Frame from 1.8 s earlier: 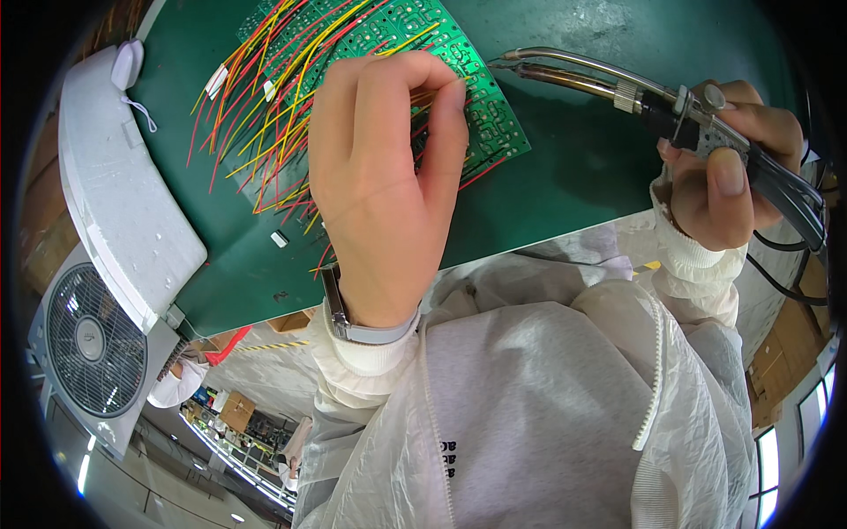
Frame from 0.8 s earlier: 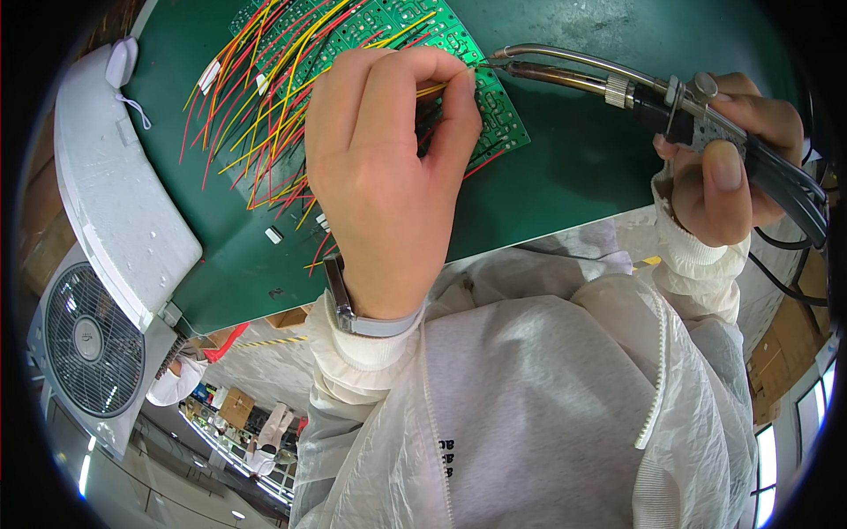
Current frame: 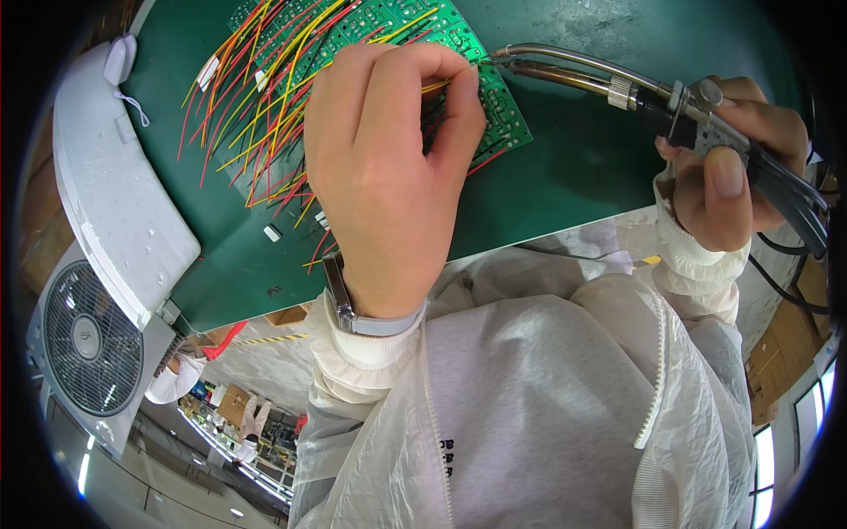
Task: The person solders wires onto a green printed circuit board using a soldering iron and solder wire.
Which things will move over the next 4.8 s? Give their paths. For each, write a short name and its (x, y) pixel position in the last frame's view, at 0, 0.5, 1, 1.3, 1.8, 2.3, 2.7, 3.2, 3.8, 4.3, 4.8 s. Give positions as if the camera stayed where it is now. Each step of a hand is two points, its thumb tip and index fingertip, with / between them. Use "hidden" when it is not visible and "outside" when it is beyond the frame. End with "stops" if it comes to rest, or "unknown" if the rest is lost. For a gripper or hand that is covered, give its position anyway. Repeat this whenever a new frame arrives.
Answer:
soldering iron with solder feeder: (672, 116) (666, 123) (675, 123) (720, 96) (712, 93) (707, 95) (700, 97) (689, 102) (679, 109) (666, 103) (664, 103)
yellow wire: (430, 87) (430, 87) (434, 85) (432, 85) (369, 24) (327, 40) (316, 58) hidden hidden hidden hidden
left hand: (448, 74)/(443, 70) (447, 77)/(442, 73) (451, 72)/(447, 68) (453, 74)/(447, 66) (406, 22)/(403, 4) (299, 64)/(294, 46) (225, 144)/(220, 132) (427, 74)/(421, 60) (447, 71)/(435, 62) stops
right hand: (715, 155)/(725, 92) (712, 180)/(717, 98) (733, 176)/(734, 97) (774, 181)/(762, 93) (764, 170)/(757, 85) (759, 168)/(757, 87) (759, 161)/(754, 82) (745, 161)/(739, 82) (742, 174)/(735, 86) (719, 147)/(711, 77) (720, 158)/(715, 80)

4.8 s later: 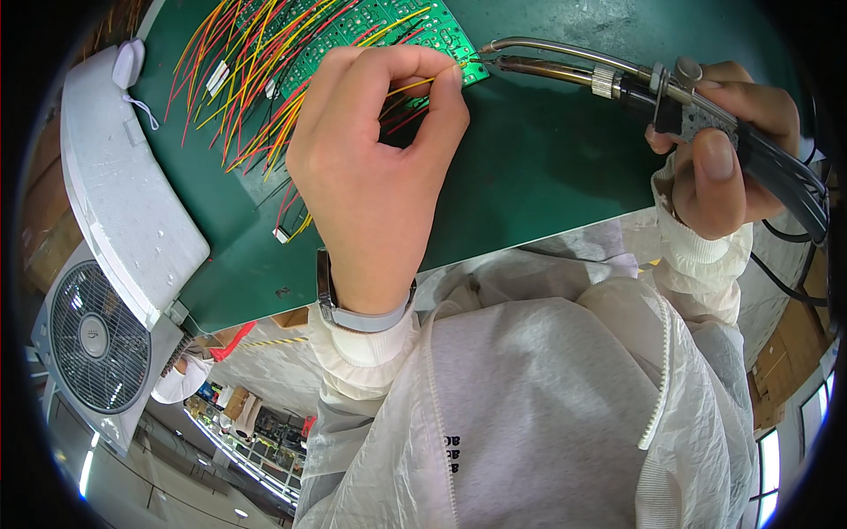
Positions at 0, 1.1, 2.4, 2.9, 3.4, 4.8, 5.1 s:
soldering iron with solder feeder: (659, 103) (711, 78) (692, 27) hidden hidden hidden hidden
left hand: (442, 75)/(436, 68) (447, 75)/(438, 64) (107, 102)/(107, 107) (103, 106)/(104, 117) (94, 103)/(93, 112) outside outside
right hand: (716, 156)/(710, 78) (763, 143)/(759, 75) (711, 35)/(720, 32) unknown

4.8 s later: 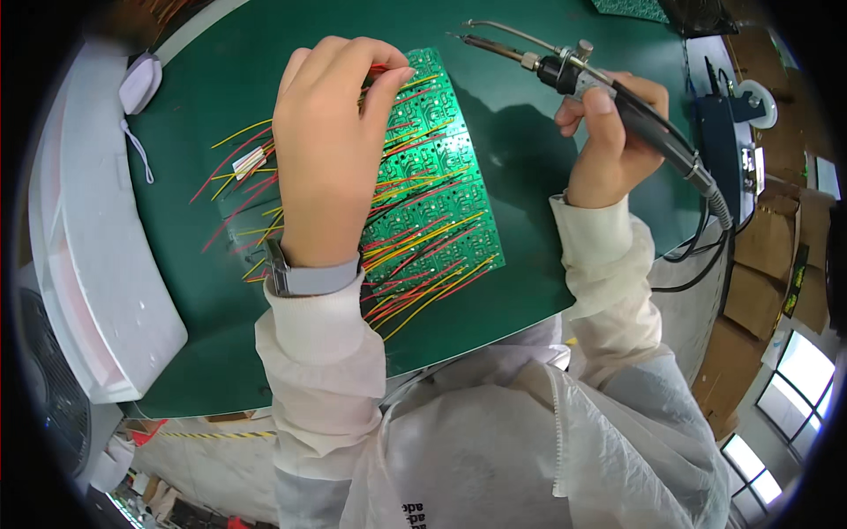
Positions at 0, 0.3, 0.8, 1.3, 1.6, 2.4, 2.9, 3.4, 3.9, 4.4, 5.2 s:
soldering iron with solder feeder: (569, 77) (570, 81) (569, 91) (568, 89) (556, 91) (553, 90) (549, 90) (560, 90) (568, 80) (576, 117) (578, 126)
red wire: (377, 70) (346, 83) (381, 59) (377, 70) (375, 69) (377, 68) (379, 67) (381, 65) (382, 60) (377, 68) (377, 68)
left hand: (400, 76)/(394, 65) (391, 85)/(392, 75) (414, 64)/(404, 58) stops
right hand: (589, 86)/(605, 81) (601, 93)/(607, 82) (603, 106)/(611, 89) (604, 113)/(607, 87) (590, 106)/(592, 89) (588, 103)/(587, 92) (586, 104)/(583, 92) (593, 101)/(592, 90) (614, 91)/(614, 99) (610, 125)/(609, 112) (622, 134)/(621, 138)

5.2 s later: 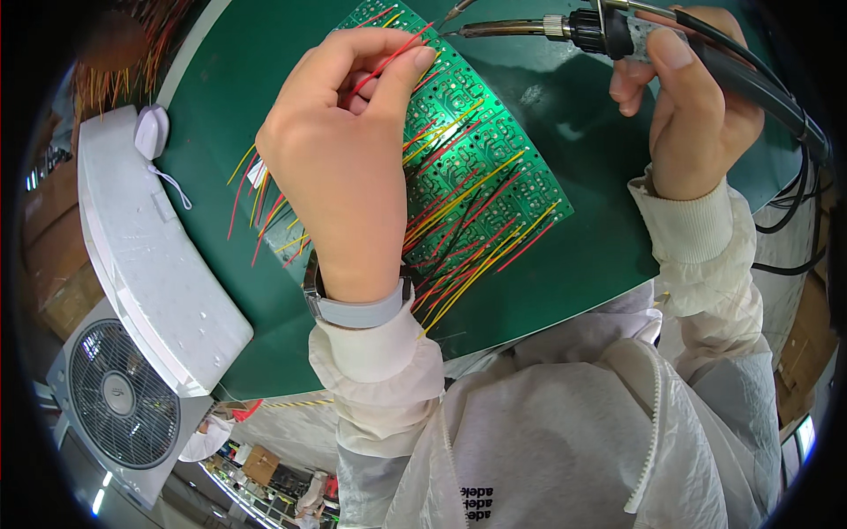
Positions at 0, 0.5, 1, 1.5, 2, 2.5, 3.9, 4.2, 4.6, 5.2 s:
soldering iron with solder feeder: (611, 33) (607, 36) (598, 42) (594, 45) (634, 30) (658, 60) (643, 110) (639, 115) (683, 98) (671, 66)
green circuit board panel with wires: (437, 145) (437, 145) (437, 145) (437, 145) (437, 145) (437, 145) (437, 145) (437, 145) (437, 145) (403, 135)
red wire: (381, 66) (378, 65) (375, 64) (376, 65) (376, 65) hidden (422, 120) (423, 118) (425, 116) hidden
right hand: (676, 32)/(681, 44) (673, 34)/(678, 45) (651, 26)/(667, 48) (655, 46)/(662, 56) (699, 20)/(702, 44) (713, 86)/(689, 52) (698, 141)/(678, 82) (693, 156)/(676, 90) (743, 154)/(712, 84) (715, 83)/(706, 65)

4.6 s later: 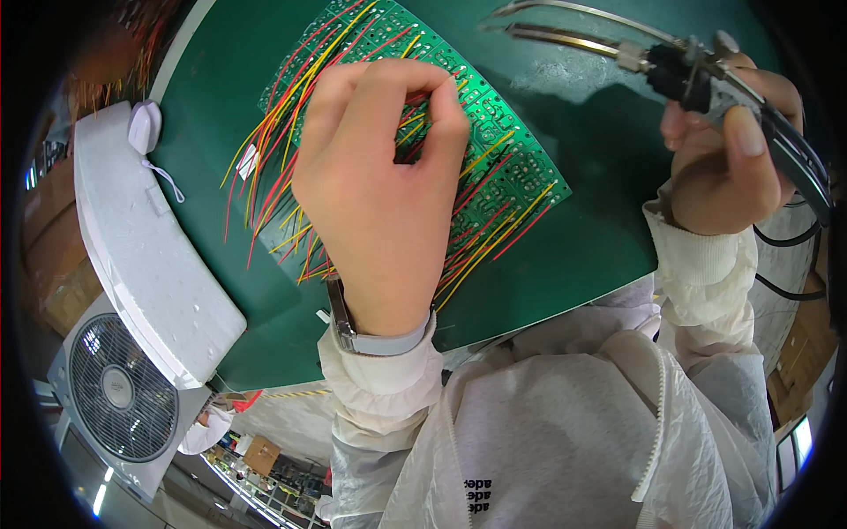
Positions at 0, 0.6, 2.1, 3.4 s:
soldering iron with solder feeder: (688, 79) (675, 47) (692, 92) (680, 112)
green circuit board panel with wires: (453, 138) (391, 117) (383, 123) (383, 123)
left hand: (436, 89)/(435, 82) (523, 199)/(431, 85) (274, 164)/(277, 141) (459, 97)/(449, 91)
right hand: (752, 141)/(719, 67) (721, 66)/(712, 48) (743, 116)/(732, 84) (737, 149)/(717, 87)

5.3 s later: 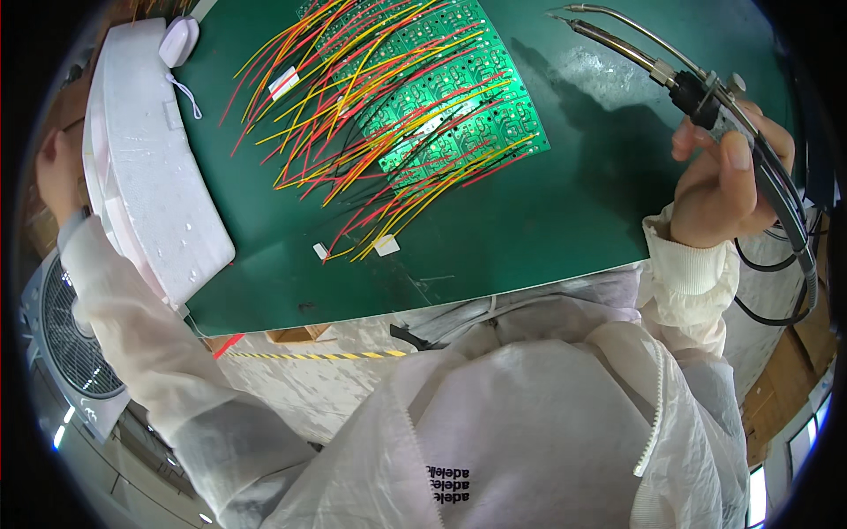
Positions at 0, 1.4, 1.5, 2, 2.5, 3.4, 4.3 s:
soldering iron with solder feeder: (700, 102) (695, 87) (699, 89) (690, 85) (692, 118) (690, 177) (665, 181)
black wire: (69, 127) hidden hidden hidden hidden (468, 163) hidden
left hand: (70, 127)/(64, 127) (116, 105)/(119, 102) (117, 101)/(119, 100) (109, 100)/(113, 100) (97, 137)/(123, 104) (487, 140)/(487, 132) unknown
right hand: (737, 136)/(739, 109) (727, 110)/(729, 94) (730, 113)/(733, 97) (724, 104)/(726, 94) (731, 140)/(731, 117) (720, 212)/(729, 163) (707, 208)/(705, 153)

